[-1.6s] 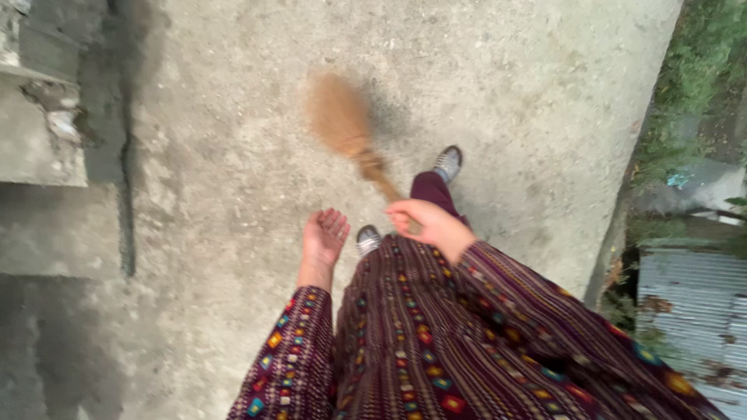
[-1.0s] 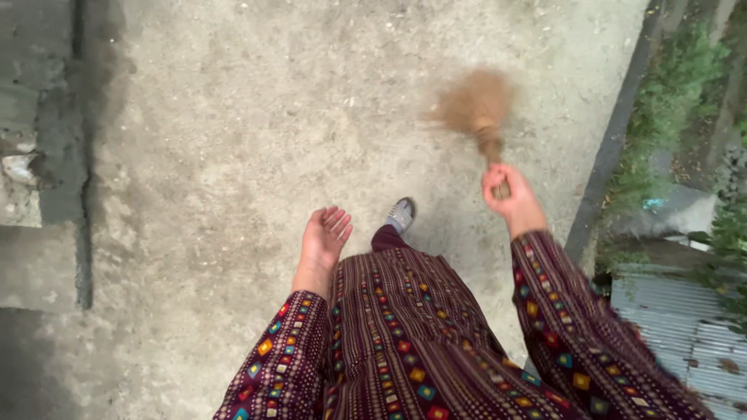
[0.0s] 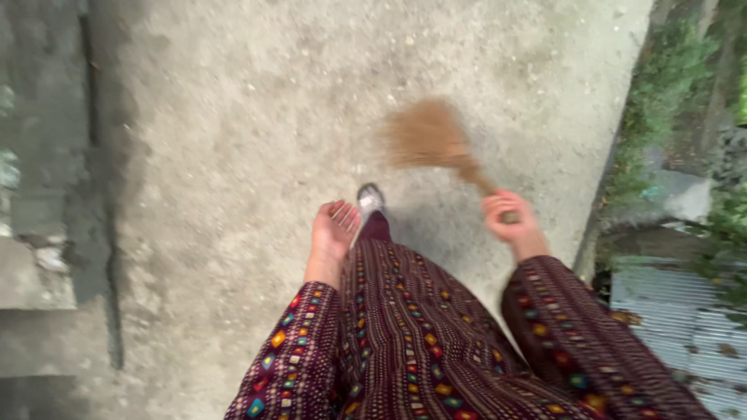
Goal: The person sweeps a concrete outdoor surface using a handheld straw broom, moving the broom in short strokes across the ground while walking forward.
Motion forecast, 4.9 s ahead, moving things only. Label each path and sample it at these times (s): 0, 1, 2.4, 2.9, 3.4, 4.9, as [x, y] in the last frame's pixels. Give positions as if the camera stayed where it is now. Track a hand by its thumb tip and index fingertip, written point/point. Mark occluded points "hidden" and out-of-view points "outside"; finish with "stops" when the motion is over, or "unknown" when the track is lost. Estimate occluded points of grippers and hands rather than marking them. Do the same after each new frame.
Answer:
straw hand broom: [453, 156] [450, 55] outside outside outside outside
left hand: [331, 203]/[344, 201] [362, 127]/[372, 130] outside outside outside outside
right hand: [498, 187]/[503, 196] [493, 102]/[504, 105] outside outside outside outside

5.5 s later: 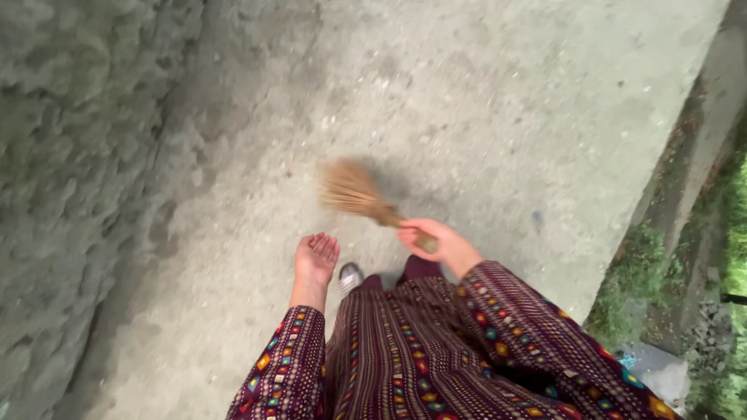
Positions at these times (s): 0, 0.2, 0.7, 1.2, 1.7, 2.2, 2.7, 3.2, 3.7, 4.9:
straw hand broom: [370, 204] [486, 186] [493, 141] [376, 117] [515, 102] [395, 54] [638, 88] [543, 5] outside [720, 34]
left hand: [311, 234]/[320, 233] [349, 208]/[358, 207] [384, 175]/[393, 175] [342, 157]/[350, 156] [332, 103]/[342, 107] [385, 105]/[392, 112] [465, 77]/[470, 84] [476, 45]/[479, 54] [477, 11]/[479, 21] outside/[602, 8]
right hand: [405, 220]/[408, 224] [487, 193]/[491, 198] [477, 165]/[485, 168] [406, 132]/[416, 137] [477, 113]/[483, 116] [431, 89]/[434, 94] [610, 116]/[616, 120] [549, 61]/[550, 63] [604, 16]/[612, 17] [730, 71]/[733, 76]

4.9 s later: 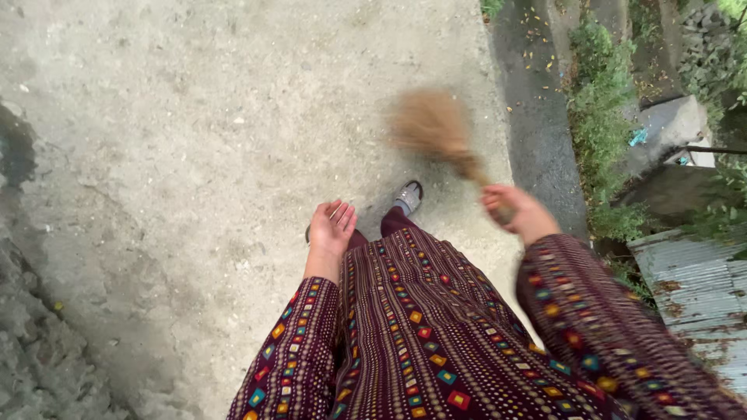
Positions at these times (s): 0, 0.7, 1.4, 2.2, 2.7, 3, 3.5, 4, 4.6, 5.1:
straw hand broom: [453, 148] [381, 124] [598, 204] [449, 151] [455, 214] [452, 308] [328, 400] [341, 383] [508, 335] [379, 380]
left hand: [327, 204]/[340, 201] [362, 172]/[372, 175] [368, 125]/[378, 133] [361, 83]/[368, 97] [401, 131]/[401, 143] [418, 179]/[415, 189] [432, 259]/[422, 263] [482, 248]/[467, 248] [514, 279]/[501, 275] [524, 296]/[509, 293]
right hand: [480, 185]/[485, 190] [412, 190]/[415, 187] [527, 212]/[530, 216] [440, 174]/[438, 181] [440, 246]/[429, 238] [430, 324]/[423, 316] [322, 387]/[315, 391] [338, 350]/[336, 350] [454, 317]/[448, 313] [390, 343]/[388, 339]

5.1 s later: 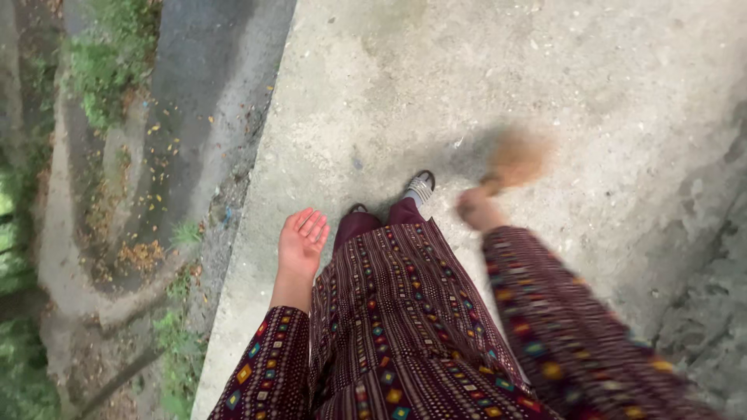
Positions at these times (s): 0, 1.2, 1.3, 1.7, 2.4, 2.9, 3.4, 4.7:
straw hand broom: [502, 173] [537, 142] [481, 119] [289, 1] [479, 35] outside [659, 21] outside
left hand: [300, 213]/[312, 210] [305, 95]/[320, 100] [288, 86]/[304, 92] [286, 54]/[301, 64] [300, 32]/[314, 43] outside/[360, 4] outside outside
right hand: [459, 197]/[458, 203] [500, 152]/[503, 153] [431, 153]/[431, 160] [345, 95]/[347, 96] [426, 89]/[426, 88] [408, 31]/[404, 31] [616, 28]/[620, 38] outside

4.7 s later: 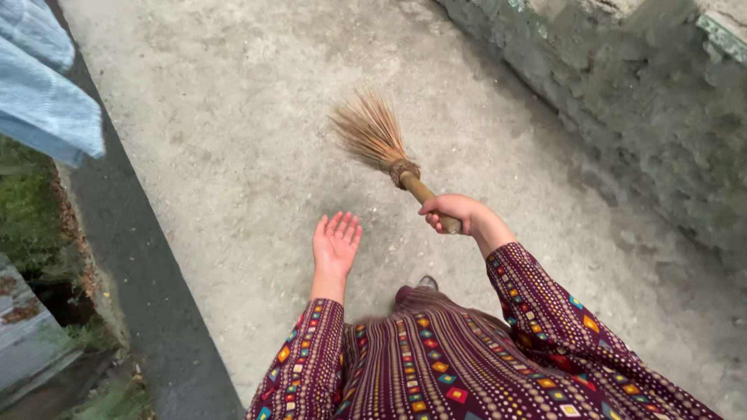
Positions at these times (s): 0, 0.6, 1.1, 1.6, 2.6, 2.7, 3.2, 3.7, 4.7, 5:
straw hand broom: [394, 162] [404, 97] [394, 23] [340, 3] outside outside outside outside outside outside
left hand: [325, 221]/[341, 216] [332, 128]/[356, 126] [310, 64]/[334, 65] [274, 51]/[294, 50] outside outside outside outside outside outside
right hand: [421, 211]/[428, 211] [426, 135]/[430, 136] [404, 47]/[410, 50] outside outside outside outside [265, 4]/[268, 10] outside outside

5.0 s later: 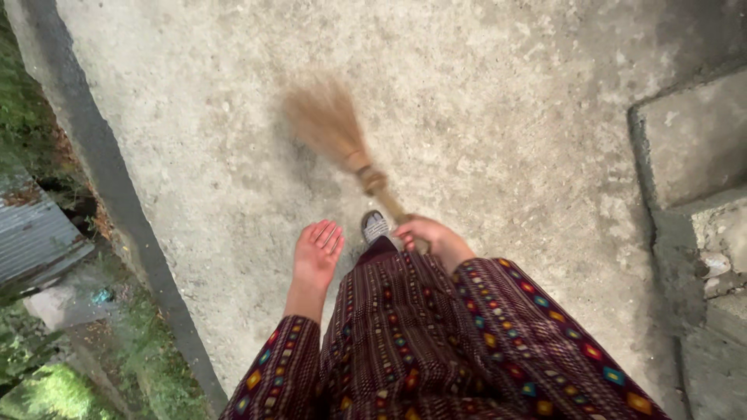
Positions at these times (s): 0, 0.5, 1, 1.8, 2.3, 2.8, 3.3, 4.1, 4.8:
straw hand broom: [356, 160] [524, 154] [366, 101] [484, 64] outside [523, 30] outside outside outside
left hand: [313, 226]/[327, 223] [310, 197]/[326, 193] [341, 124]/[358, 121] [273, 54]/[292, 60] [281, 17]/[300, 25] outside/[305, 3] outside outside outside
right hand: [395, 232]/[395, 223] [488, 176]/[489, 177] [425, 167]/[421, 156] [449, 107]/[445, 106] [371, 54]/[374, 54] [493, 62]/[500, 63] [404, 14]/[413, 13] outside outside

